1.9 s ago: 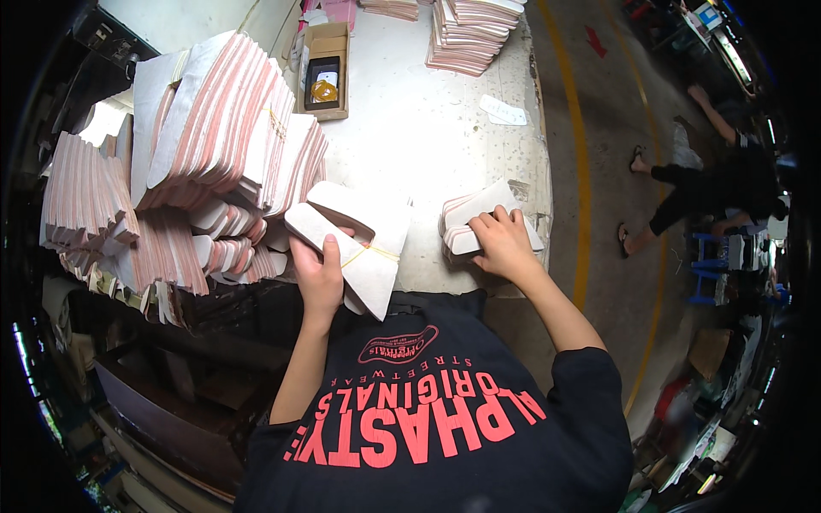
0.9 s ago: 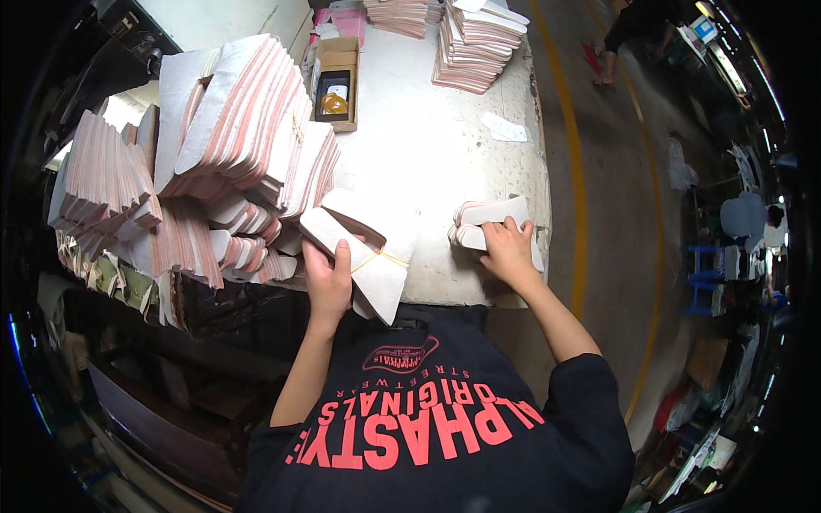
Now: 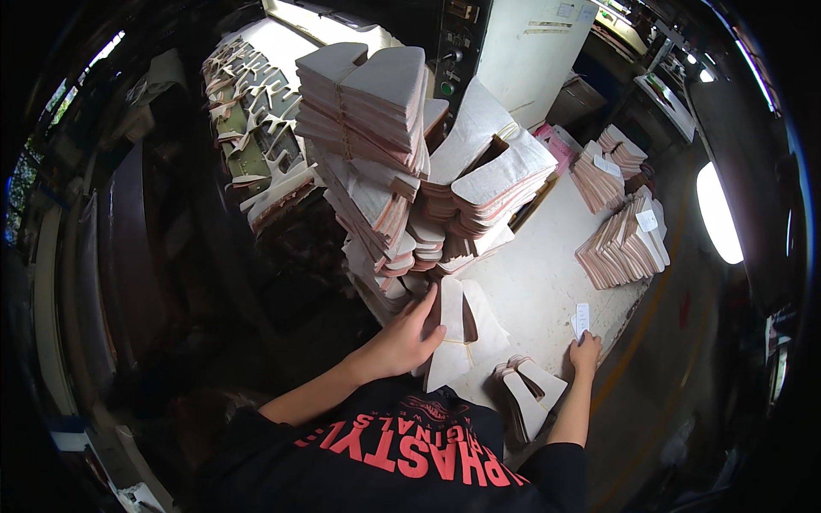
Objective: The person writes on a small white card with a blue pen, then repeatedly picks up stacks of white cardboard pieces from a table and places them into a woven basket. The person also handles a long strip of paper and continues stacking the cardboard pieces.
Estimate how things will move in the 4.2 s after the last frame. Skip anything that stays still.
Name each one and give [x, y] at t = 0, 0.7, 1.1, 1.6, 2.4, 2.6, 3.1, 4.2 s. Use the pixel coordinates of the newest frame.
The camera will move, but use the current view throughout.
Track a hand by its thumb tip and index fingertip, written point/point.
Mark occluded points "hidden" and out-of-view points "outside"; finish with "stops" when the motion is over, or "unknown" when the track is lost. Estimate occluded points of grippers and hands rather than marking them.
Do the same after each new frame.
white handwritten card: [581, 321] [572, 357] [584, 380] [572, 321] [400, 116] [414, 121] [409, 127] [410, 107]
left hand: [445, 329]/[438, 286] [342, 136]/[330, 118] [345, 134]/[340, 117] [332, 128]/[325, 118] [309, 115]/[302, 103] [328, 128]/[316, 112] [361, 146]/[350, 129] [331, 112]/[329, 106]
right hand: [575, 345]/[588, 333] [571, 376]/[595, 356] [586, 400]/[598, 398] [578, 379]/[606, 318] [446, 160]/[411, 78] [456, 166]/[428, 81] [441, 179]/[421, 102] [437, 150]/[419, 82]

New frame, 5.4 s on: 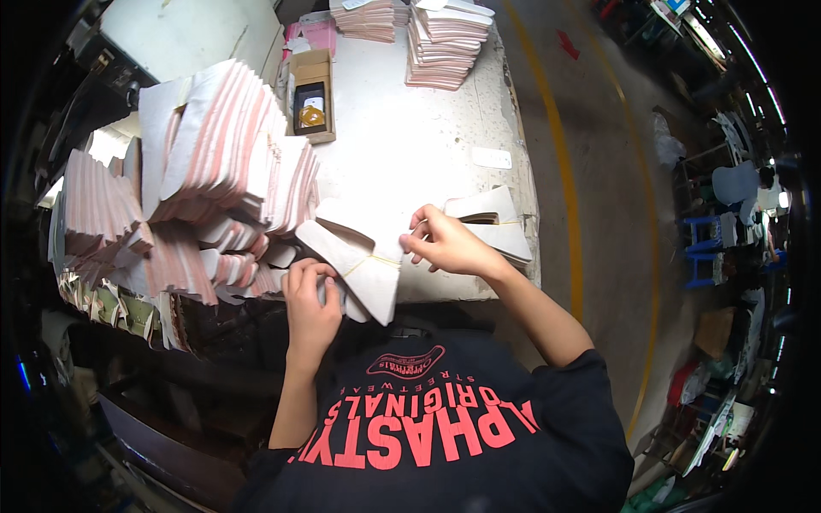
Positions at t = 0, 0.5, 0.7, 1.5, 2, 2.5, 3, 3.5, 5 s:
small stack of white slotted cardboard pieces: [490, 224] [490, 224] [490, 224] [470, 226] [452, 192] [448, 194] [422, 121] [430, 110] [430, 110]
thin rubber-banded bundle of white cardboard pieces: [359, 256] [444, 259] [461, 272] [461, 261] stops
white handwritten card: [491, 158] [491, 158] [491, 158] [491, 158] [491, 158] [491, 158] [491, 158] [524, 191] [513, 195]
banded stack of white cardboard pieces: hidden [345, 259] [345, 259] [339, 271] [337, 274] [341, 272] [344, 270] [369, 261] [424, 154]
left hand: [329, 281]/[330, 274] [334, 276]/[309, 254] [330, 270]/[311, 261] [330, 271]/[306, 273] [330, 272]/[305, 273] [333, 269]/[307, 270] [335, 269]/[311, 270] [357, 271]/[330, 252] [436, 173]/[443, 173]
right hand: [397, 240]/[411, 231] [467, 258]/[453, 225] [477, 264]/[475, 248] [479, 218]/[485, 201] [462, 188]/[469, 172] [460, 187]/[471, 166] [429, 109]/[442, 97] [478, 202]/[482, 177] [453, 142]/[442, 128]

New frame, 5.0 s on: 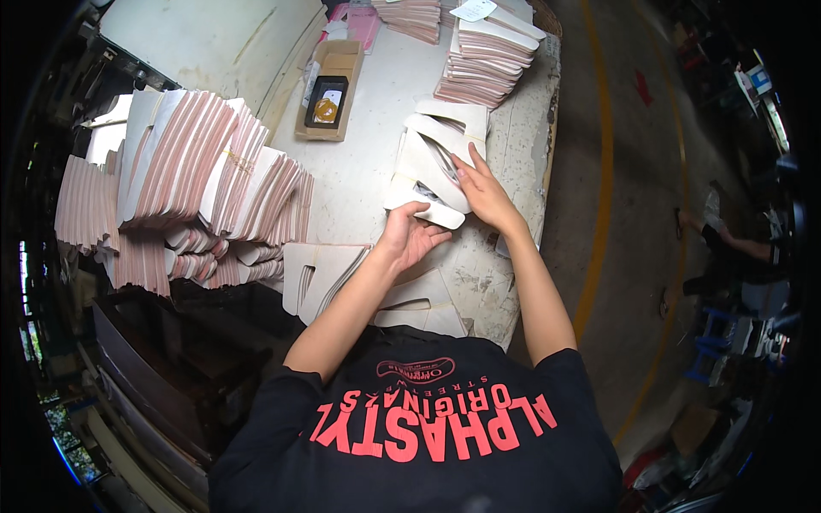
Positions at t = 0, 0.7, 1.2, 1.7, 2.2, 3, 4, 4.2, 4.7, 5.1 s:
thick banded stack of white cardboard pieces: [323, 277] [328, 273] [335, 253] [323, 219] [385, 297] [462, 116] [452, 113] stops
large stack of white pink-edged cardboard pieces: [169, 156] [169, 156] [169, 156] [169, 156] [169, 156] [169, 156] [169, 156] [169, 156] [166, 150] [234, 134]
left hand: [428, 205]/[443, 204] [312, 280]/[297, 276] [331, 268]/[323, 256] [299, 257]/[283, 221] [307, 316]/[327, 245] [320, 281]/[329, 268] [298, 293]/[302, 283] [291, 290]/[293, 276] [151, 317]/[129, 296] [181, 313]/[149, 294]
right hand: [462, 174]/[456, 154] [354, 274]/[376, 273] [335, 269]/[352, 237] [351, 277]/[357, 221] [411, 256]/[383, 245] [501, 99]/[475, 101] [439, 219]/[444, 198] [382, 182]/[389, 155] [230, 154]/[172, 123] [290, 156]/[263, 121]

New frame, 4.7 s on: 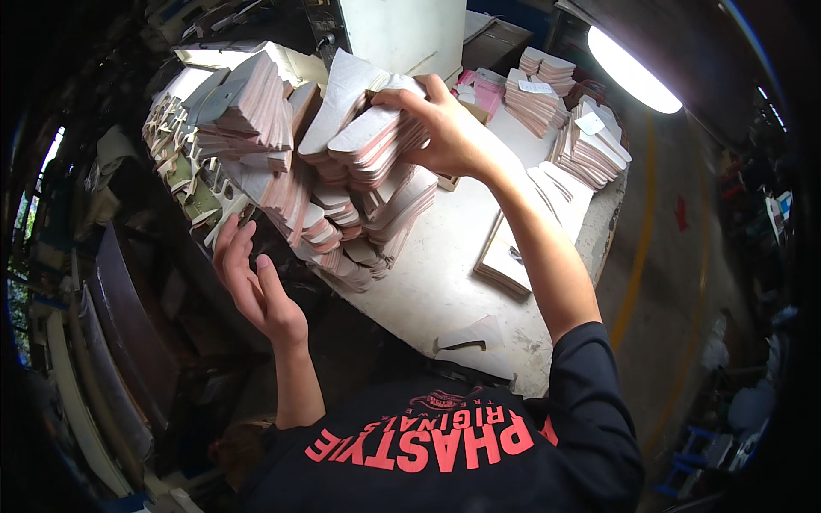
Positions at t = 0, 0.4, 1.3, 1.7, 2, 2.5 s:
large stack of white pink-edged cardboard pieces: [363, 118] [452, 145] [511, 239] [534, 249] stops
left hand: [263, 258]/[248, 223] [302, 269]/[279, 234] [440, 222]/[475, 206] [524, 291]/[542, 242] [531, 263]/[524, 214] [447, 305]/[466, 268]
right hand: [407, 157]/[377, 100] [464, 185]/[479, 149] [520, 300]/[535, 265] [508, 302]/[497, 296] [553, 302]/[551, 295] [577, 266]/[590, 251]

